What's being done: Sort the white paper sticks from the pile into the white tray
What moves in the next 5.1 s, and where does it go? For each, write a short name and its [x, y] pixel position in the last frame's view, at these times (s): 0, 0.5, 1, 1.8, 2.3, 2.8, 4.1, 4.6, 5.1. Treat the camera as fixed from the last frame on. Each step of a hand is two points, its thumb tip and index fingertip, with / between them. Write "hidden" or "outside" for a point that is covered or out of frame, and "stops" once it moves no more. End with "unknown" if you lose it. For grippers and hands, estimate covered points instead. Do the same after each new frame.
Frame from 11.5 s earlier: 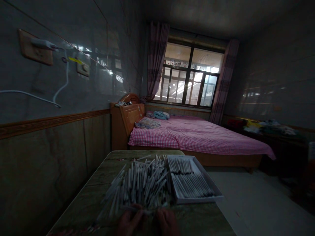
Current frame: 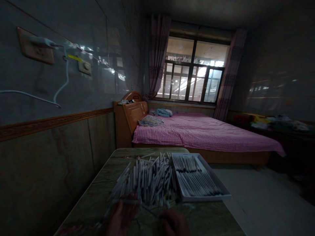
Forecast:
white paper stick: [127, 202] [137, 205] [149, 212] [136, 203] [140, 203] stops
left hand: [126, 202]/[127, 197] [138, 201]/[135, 198] unknown
right hand: [164, 224]/[158, 219] [162, 228]/[156, 219] [157, 210]/[156, 213] [160, 204]/[152, 199] [155, 206]/[153, 206] [155, 207]/[153, 208] [151, 205]/[153, 217] [151, 206]/[152, 215] [153, 203]/[153, 210]

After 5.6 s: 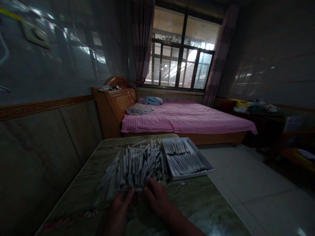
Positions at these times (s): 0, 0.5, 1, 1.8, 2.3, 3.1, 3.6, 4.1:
left hand: [138, 187]/[134, 189] [138, 187]/[133, 189] [138, 187]/[132, 189] [136, 188]/[133, 190] [127, 182]/[129, 187] [136, 193]/[138, 191] [137, 195]/[141, 191] [134, 195]/[139, 192]
right hand: [146, 188]/[145, 192] [145, 189]/[144, 196] [143, 190]/[142, 195] [144, 197]/[140, 193] [159, 173]/[156, 181] [159, 187]/[153, 181] [161, 183]/[155, 182] [154, 184]/[147, 184]

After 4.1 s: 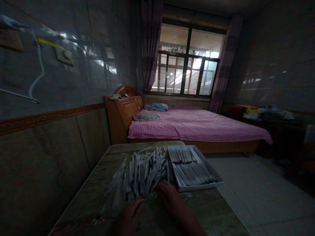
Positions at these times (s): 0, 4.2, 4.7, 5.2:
white paper stick: [149, 198] [137, 196] [129, 195] [130, 196]
left hand: [140, 204]/[145, 202] [141, 198]/[140, 199] [136, 192]/[136, 195] [136, 194]/[134, 195]
right hand: [160, 193]/[153, 193] [151, 216]/[145, 208] [154, 194]/[152, 193] [151, 194]/[152, 193]

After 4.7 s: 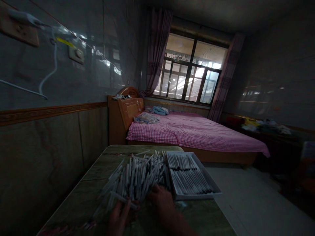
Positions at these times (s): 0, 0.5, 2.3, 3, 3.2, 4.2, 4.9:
white paper stick: [124, 200] [125, 201] [135, 210] [130, 200] [132, 198] stops
left hand: [132, 197]/[132, 201] [132, 199]/[129, 200] [140, 207]/[137, 207] [138, 199]/[135, 199] [140, 198]/[137, 197] [143, 199]/[138, 197] [143, 197]/[139, 197]
right hand: [150, 200]/[147, 200] [147, 200]/[148, 199] [143, 220]/[146, 211] [166, 197]/[160, 196] [157, 195]/[156, 199] [152, 201]/[150, 201] [152, 201]/[151, 207]

